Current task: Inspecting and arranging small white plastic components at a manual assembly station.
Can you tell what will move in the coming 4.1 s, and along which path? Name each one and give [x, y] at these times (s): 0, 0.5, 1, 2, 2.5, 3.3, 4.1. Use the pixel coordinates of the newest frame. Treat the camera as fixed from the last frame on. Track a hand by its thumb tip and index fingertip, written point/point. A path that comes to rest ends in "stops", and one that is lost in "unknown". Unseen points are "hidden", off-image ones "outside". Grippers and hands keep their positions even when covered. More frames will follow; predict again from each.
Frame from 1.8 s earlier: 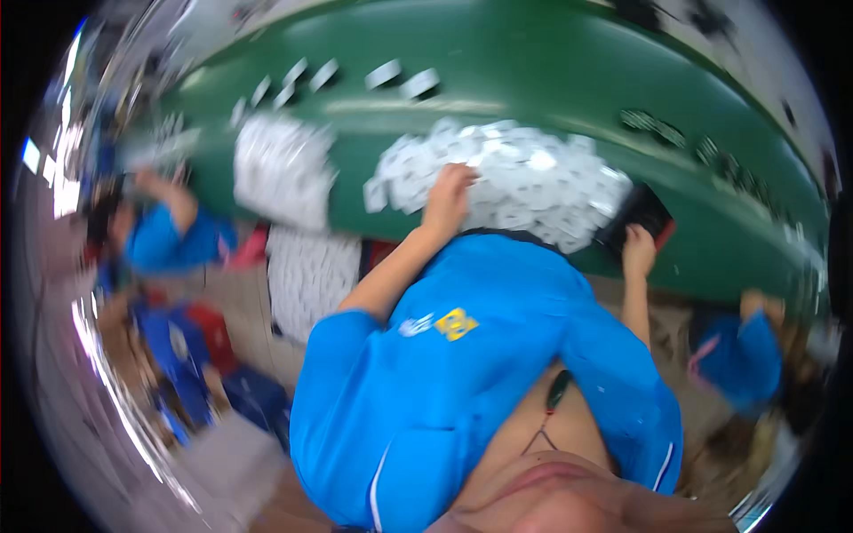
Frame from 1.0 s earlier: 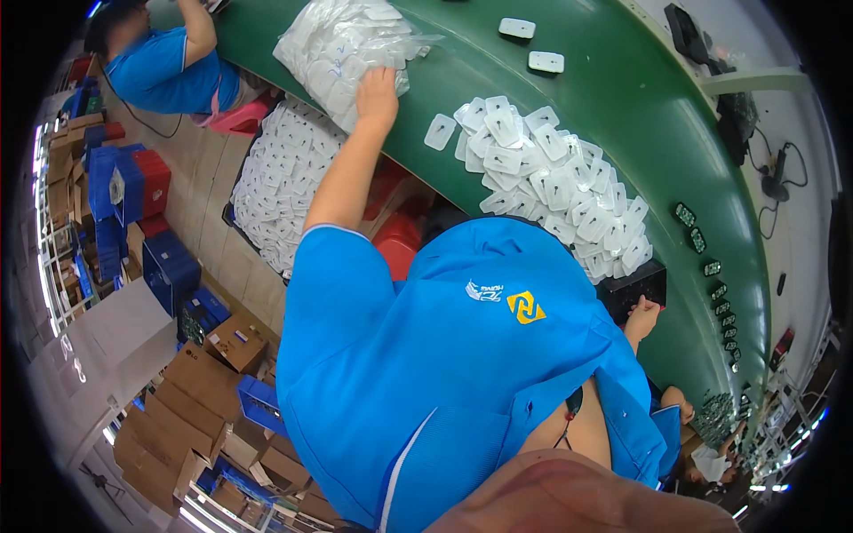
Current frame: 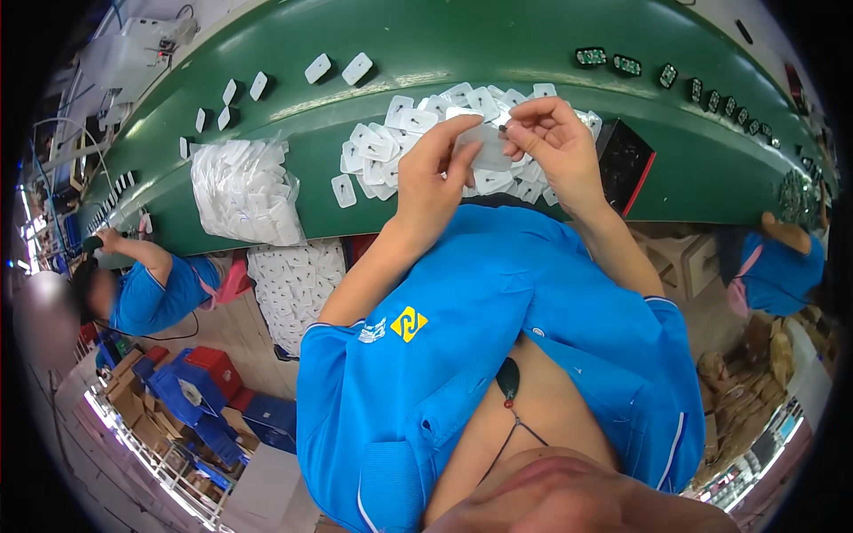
white translucent plastic cover: [482, 144] [505, 158] [501, 161] [508, 152] [526, 131] [466, 66] [470, 51]
black housing with circuit board: [590, 56] [590, 56] [590, 56] [590, 56] [590, 56] [575, 51] [530, 36]
small black plastic pin: [503, 128] [497, 146] [499, 155] [493, 153] [508, 129] hidden [474, 57]
left hand: [472, 152]/[478, 123] [487, 161]/[490, 149] [486, 168]/[489, 146] [489, 163]/[485, 150] [495, 138]/[493, 124] [454, 61]/[452, 56] [458, 68]/[464, 51]
right hand: [513, 133]/[512, 116] [513, 157]/[511, 147] [515, 167]/[514, 164] [517, 145]/[525, 138] [518, 141]/[525, 143] [581, 67]/[578, 45] [536, 50]/[536, 32]

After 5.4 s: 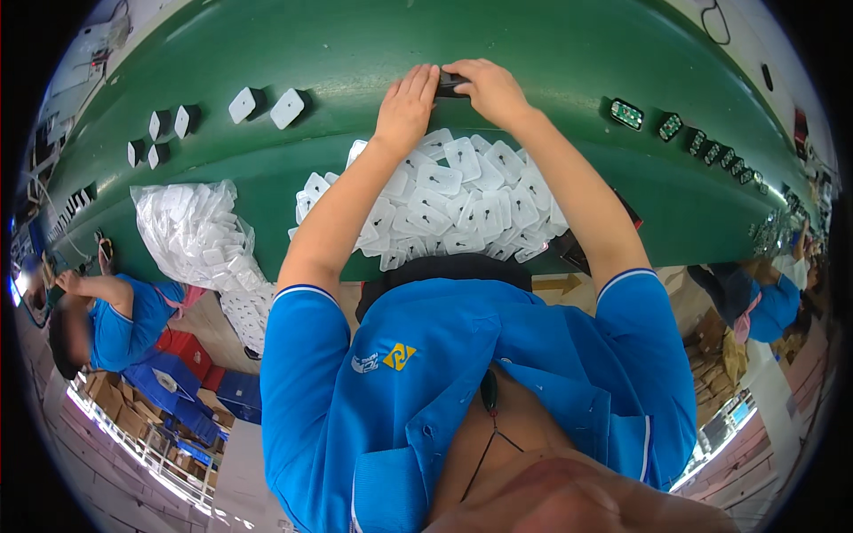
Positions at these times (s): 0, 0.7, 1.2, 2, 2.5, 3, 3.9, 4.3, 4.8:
white translucent plastic cover: hidden [426, 82] [407, 108] stops
white translucent plastic cover: hidden hidden hidden hidden [230, 215] [440, 263] [439, 292] [464, 306] [468, 301]
left hand: [427, 98]/[437, 69] [411, 78]/[395, 75] [310, 157]/[302, 155] [220, 214]/[215, 211] [223, 231]/[212, 224] [443, 290]/[437, 269] [447, 301]/[448, 282] [456, 300]/[470, 296] [456, 297]/[464, 292]
right hand: [462, 89]/[451, 68] [644, 200]/[648, 193] [591, 221]/[597, 215] [611, 229]/[611, 224] [621, 223]/[625, 221] [508, 253]/[502, 233] [519, 282]/[518, 272] [482, 301]/[480, 297] [478, 304]/[477, 300]

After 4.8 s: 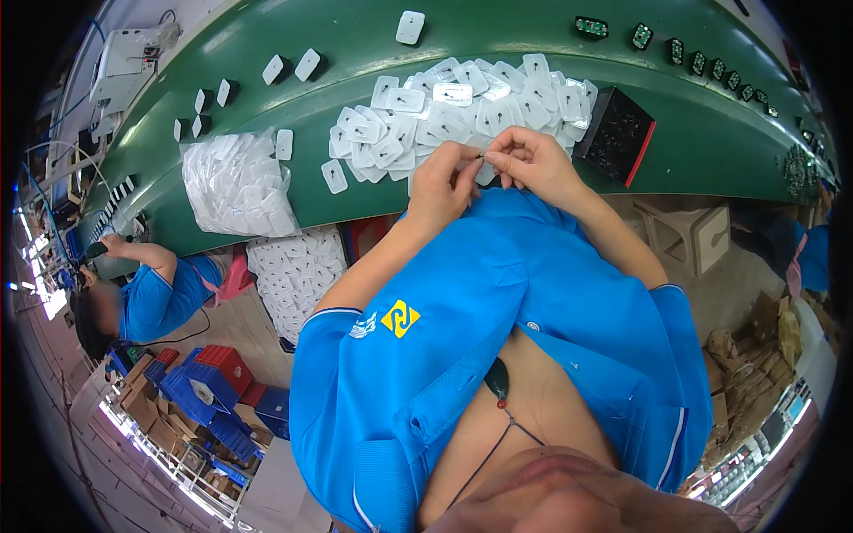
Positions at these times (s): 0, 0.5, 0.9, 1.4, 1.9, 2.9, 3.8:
white translucent plastic cover: [484, 171] [478, 143] [479, 144] [479, 138] [482, 139] [483, 105] [499, 116]
small black plastic pin: [481, 156] [479, 141] [479, 144] [478, 141] [478, 138] hidden [492, 114]
left hand: [471, 168]/[477, 159] [470, 157]/[467, 136] [474, 158]/[468, 142] [470, 146]/[461, 135] [474, 144]/[466, 132] [479, 119]/[464, 109] [479, 119]/[473, 106]
right hand: [492, 163]/[490, 160] [493, 149]/[497, 149] [490, 150]/[493, 149] [490, 142]/[502, 135] [490, 144]/[496, 135] [499, 124]/[500, 112] [503, 125]/[512, 119]

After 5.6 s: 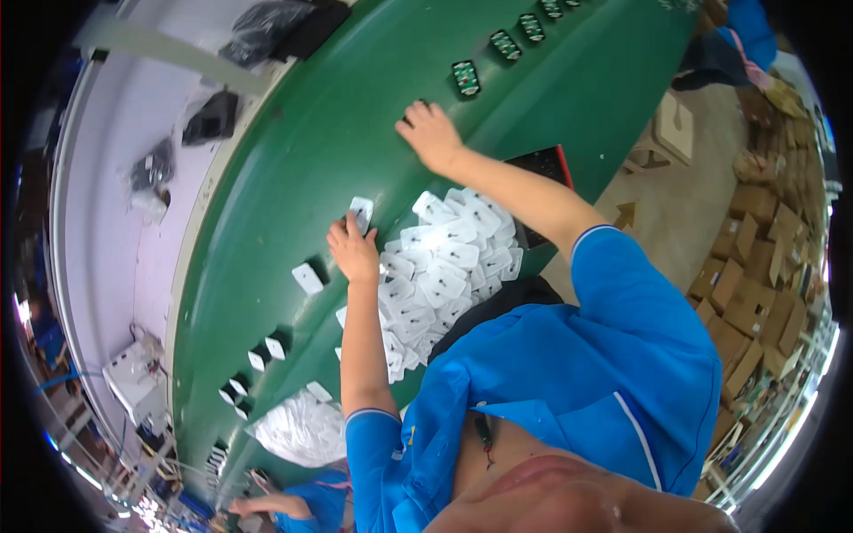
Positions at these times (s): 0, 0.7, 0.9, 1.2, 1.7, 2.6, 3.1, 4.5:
white translucent plastic cover: [360, 216] [366, 215] [364, 217] hidden hidden hidden hidden [326, 244]
black housing with circuit board: [416, 113] [400, 153] [382, 169] [359, 219] [358, 221] [358, 223] [365, 204] hidden
left hand: [369, 235]/[350, 215] [365, 233]/[360, 207] [362, 233]/[354, 206] [360, 242]/[344, 215] [366, 244]/[356, 217] [362, 244]/[355, 219] [368, 218]/[354, 208] [348, 301]/[332, 304]
right hand: [407, 135]/[404, 127] [412, 160]/[405, 140] [399, 174]/[390, 156] [378, 212]/[359, 203] [378, 215]/[359, 209] [376, 220]/[360, 213] [369, 205]/[358, 200] [446, 243]/[435, 237]

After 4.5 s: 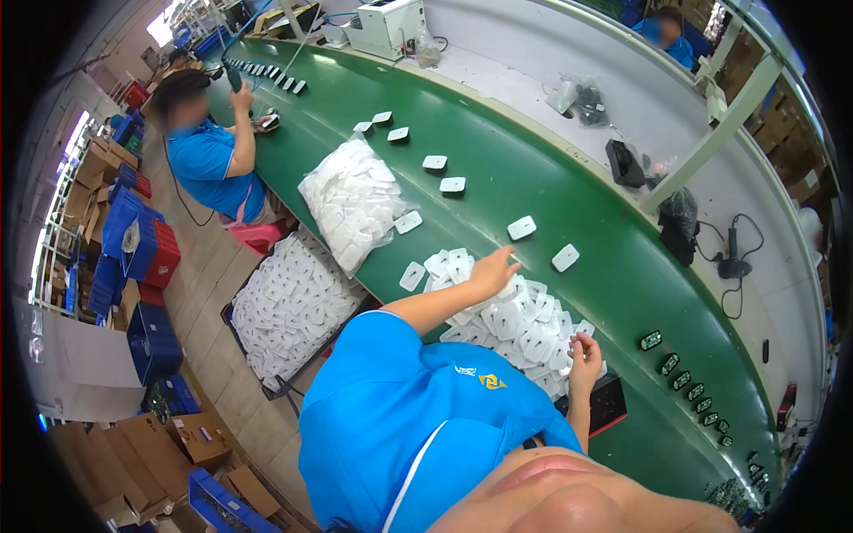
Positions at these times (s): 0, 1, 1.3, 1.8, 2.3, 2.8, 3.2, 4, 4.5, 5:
left hand: [515, 267]/[509, 252] [387, 277]/[384, 272] [394, 276]/[390, 274] [388, 270]/[384, 267] [379, 266]/[380, 262] [363, 247]/[361, 244] [355, 240]/[353, 237] [364, 247]/[364, 242] [392, 254]/[393, 248] [398, 260]/[400, 256]
right hand: [578, 343]/[578, 335] [499, 322]/[496, 316] [491, 345]/[487, 339] [511, 456]/[506, 455] [391, 473]/[394, 473] [345, 437]/[351, 444] [352, 433]/[351, 436] [435, 427]/[430, 427] [454, 418]/[469, 413] [324, 416]/[315, 414]

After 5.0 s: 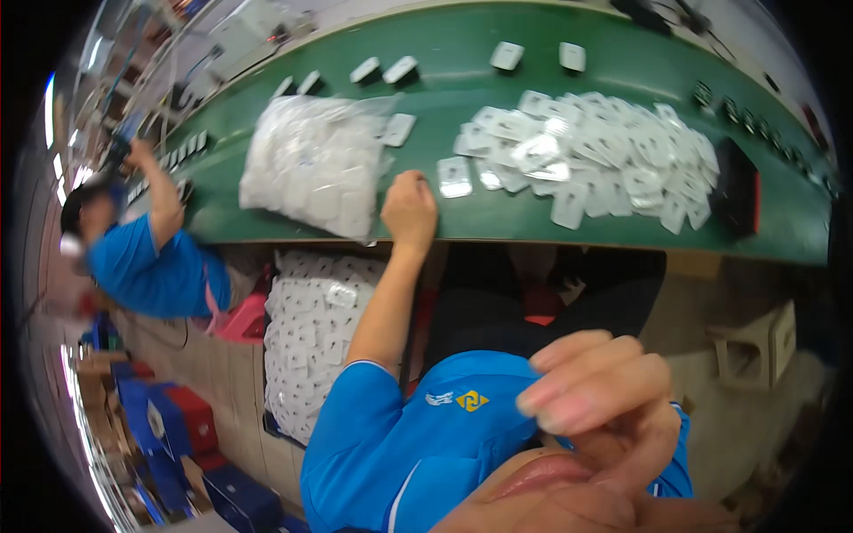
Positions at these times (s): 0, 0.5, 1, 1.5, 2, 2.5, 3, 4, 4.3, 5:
left hand: [418, 188]/[416, 182] [422, 189]/[418, 181] [422, 188]/[418, 181] [425, 189]/[420, 181] [432, 186]/[427, 176] [431, 188]/[426, 179] [429, 193]/[423, 182] [434, 198]/[431, 193] [434, 184]/[429, 180] [424, 189]/[420, 185]
right hand: [588, 475]/[571, 499] [594, 304]/[536, 390] [703, 180]/[711, 314] [627, 68]/[657, 293] [219, 192]/[254, 224] [237, 366]/[204, 322] [379, 354]/[244, 294] [347, 221]/[328, 223] [333, 354]/[335, 357] outside

